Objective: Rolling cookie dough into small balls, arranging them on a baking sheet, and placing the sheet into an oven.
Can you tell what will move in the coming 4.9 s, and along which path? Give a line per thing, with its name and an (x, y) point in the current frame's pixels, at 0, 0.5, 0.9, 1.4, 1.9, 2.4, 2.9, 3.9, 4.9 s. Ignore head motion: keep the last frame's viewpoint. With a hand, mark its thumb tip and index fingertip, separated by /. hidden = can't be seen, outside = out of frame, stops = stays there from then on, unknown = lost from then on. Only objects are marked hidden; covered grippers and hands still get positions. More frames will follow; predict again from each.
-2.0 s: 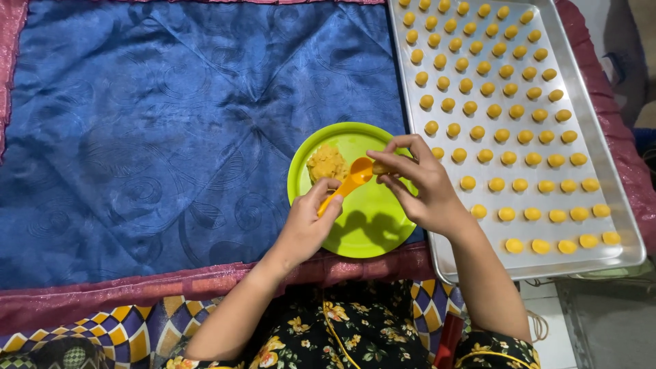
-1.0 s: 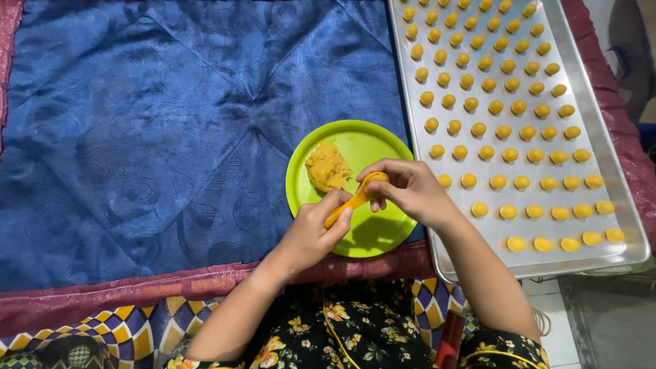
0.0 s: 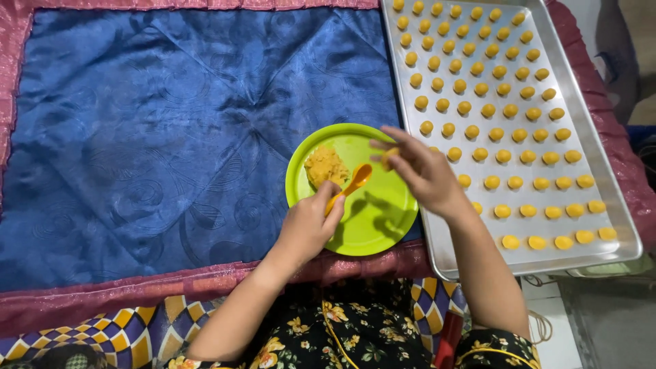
orange plastic measuring spoon: (348, 189) (361, 229) stops
small yellow dough ball: (391, 158) (365, 236) (339, 182) (291, 170) hidden hidden hidden hidden hidden
left hand: (341, 201)/(338, 198) (365, 212)/(375, 174) (335, 169)/(346, 158) (332, 180)/(334, 158) (268, 169)/(259, 150) (340, 179)/(355, 172) (389, 249)/(421, 205) (372, 224)/(399, 194) (356, 222)/(373, 212)
right hand: (388, 161)/(381, 127) (353, 216)/(366, 167) (355, 189)/(341, 166) (370, 173)/(357, 158) (297, 173)/(294, 166) (369, 234)/(362, 179) (338, 265)/(306, 196) (338, 291)/(303, 214) (329, 292)/(291, 226)

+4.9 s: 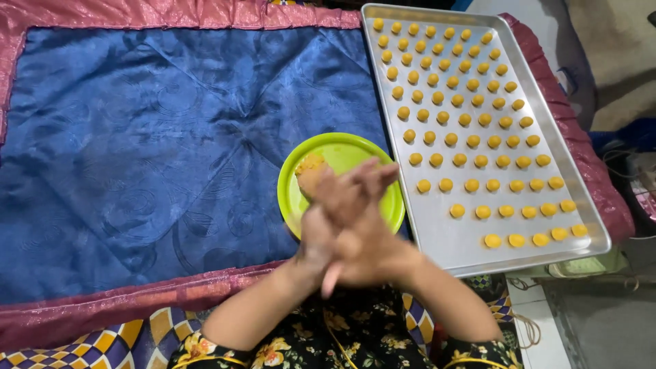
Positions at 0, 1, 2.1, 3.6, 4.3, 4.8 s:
orange plastic measuring spoon: (346, 202) (346, 202) (346, 202) (302, 168) (302, 166) (312, 168)
small yellow dough ball: hidden hidden (491, 235) (455, 233) stops
left hand: (346, 215)/(361, 205) (340, 197)/(367, 192) (393, 194)/(403, 172) (306, 192)/(306, 185) (306, 191)/(306, 186) (314, 194)/(314, 188)
right hand: (322, 274)/(285, 215) (329, 284)/(295, 218) (489, 241)/(488, 225) (319, 188)/(321, 181) (335, 180)/(329, 181) (371, 165)/(362, 158)

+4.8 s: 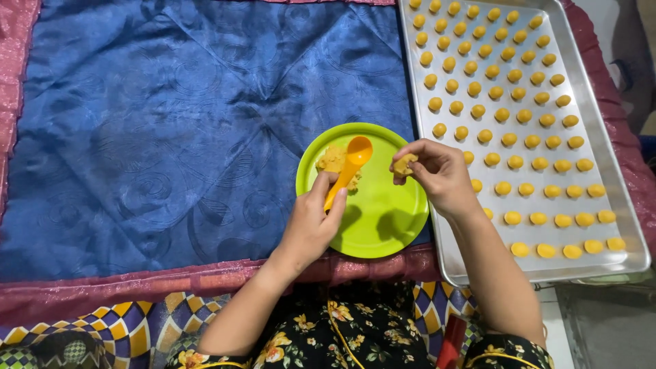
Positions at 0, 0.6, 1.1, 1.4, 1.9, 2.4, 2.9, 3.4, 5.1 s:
orange plastic measuring spoon: (347, 172) (326, 167) (351, 181) (355, 188) (368, 200) (369, 199) (368, 197) (368, 198) hidden
small yellow dough ball: (405, 164) (401, 162) (395, 168) (377, 168) (388, 182) (389, 183) (388, 179) (386, 182) hidden
left hand: (342, 192)/(342, 185) (325, 183)/(331, 176) (345, 198)/(345, 188) (350, 203)/(353, 192) (357, 217)/(361, 204) (358, 216)/(363, 205) (357, 214)/(362, 205) (355, 214)/(361, 205) (362, 237)/(410, 196)
right hand: (405, 162)/(396, 154) (402, 163)/(387, 155) (384, 172)/(389, 152) (384, 175)/(371, 152) (387, 183)/(375, 163) (403, 172)/(377, 174) (384, 183)/(374, 169) (390, 175)/(373, 170) (349, 308)/(335, 220)

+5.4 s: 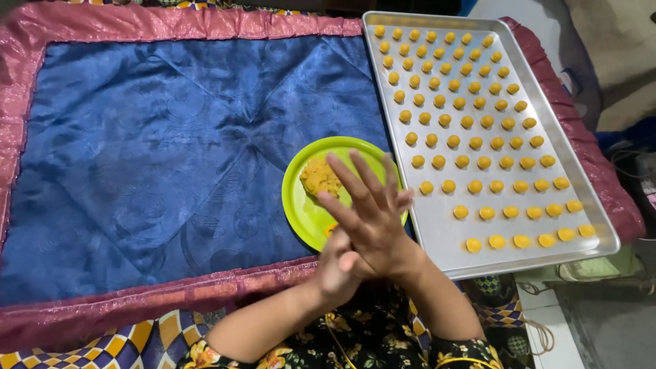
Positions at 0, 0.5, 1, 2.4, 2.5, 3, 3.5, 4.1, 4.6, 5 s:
orange plastic measuring spoon: (340, 222) (340, 222) (340, 222) (340, 222) (340, 222) (367, 209) (358, 198) (306, 179) (308, 181) (310, 186)
small yellow dough ball: hidden hidden hidden (486, 203) (482, 193) (448, 208) (439, 207) (432, 210) stops
left hand: (350, 255)/(384, 190) (339, 205)/(390, 193) (366, 235)/(395, 199) (347, 192)/(369, 167) (372, 219)/(380, 184) (355, 219)/(358, 213) (351, 210)/(357, 198) (301, 195)/(305, 181) (302, 200)/(312, 184) (310, 203)/(310, 175)
right hand: (339, 272)/(306, 206) (331, 336)/(277, 263) (335, 283)/(307, 220) (469, 210)/(476, 188) (475, 203)/(475, 184) (449, 213)/(444, 199) (439, 217)/(435, 203) (327, 202)/(333, 167) (337, 181)/(334, 180) (355, 184)/(345, 170)

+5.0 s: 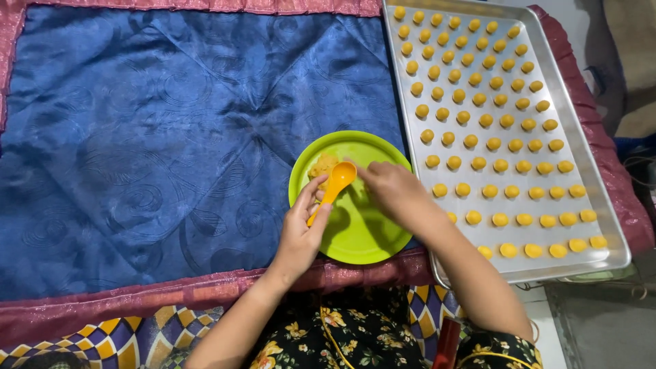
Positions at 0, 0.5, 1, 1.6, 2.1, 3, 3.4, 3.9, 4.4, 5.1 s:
orange plastic measuring spoon: (330, 194) (330, 194) (320, 189) (324, 192) (326, 192) (336, 200) (337, 197) (338, 200) (340, 199) (345, 209)
small yellow dough ball: hidden (385, 176) (389, 164) (399, 156) (408, 148) (413, 159) (406, 165) (408, 164) (392, 176) (360, 190)
left hand: (325, 207)/(326, 176) (325, 206)/(325, 175) (317, 200)/(314, 170) (319, 203)/(318, 173) (321, 204)/(320, 176) (332, 209)/(334, 181) (331, 207)/(331, 176) (335, 211)/(335, 180) (337, 211)/(345, 193) (344, 218)/(351, 203)
right hand: (371, 186)/(361, 171) (390, 178)/(373, 165) (392, 168)/(376, 157) (349, 177)/(349, 177) (395, 161)/(391, 140) (403, 164)/(404, 141) (392, 174)/(385, 155) (390, 169)/(388, 149) (389, 179)/(377, 169) (362, 194)/(351, 172)

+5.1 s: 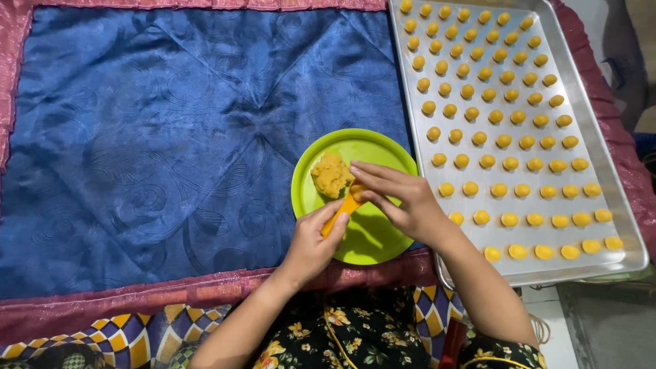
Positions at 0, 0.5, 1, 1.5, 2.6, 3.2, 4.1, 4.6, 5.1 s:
orange plastic measuring spoon: (345, 208) (352, 212) (350, 210) (351, 208) (354, 219) stops
small yellow dough ball: (360, 190) (368, 193) (365, 193) (369, 191) hidden hidden (363, 242) (475, 249) (473, 254)
left hand: (344, 217)/(351, 202) (347, 222)/(358, 208) (344, 221)/(354, 207) (345, 215)/(351, 201) (322, 232)/(336, 223) (339, 246)/(357, 229) (358, 207)/(381, 200) (382, 221)/(409, 199) (374, 220)/(402, 208)
right hand: (362, 193)/(350, 171) (367, 200)/(354, 189) (367, 211)/(355, 179) (375, 192)/(362, 173) (307, 321)/(304, 261) outside/(285, 297) (362, 255)/(360, 224) (458, 254)/(469, 231) (469, 261)/(471, 245)

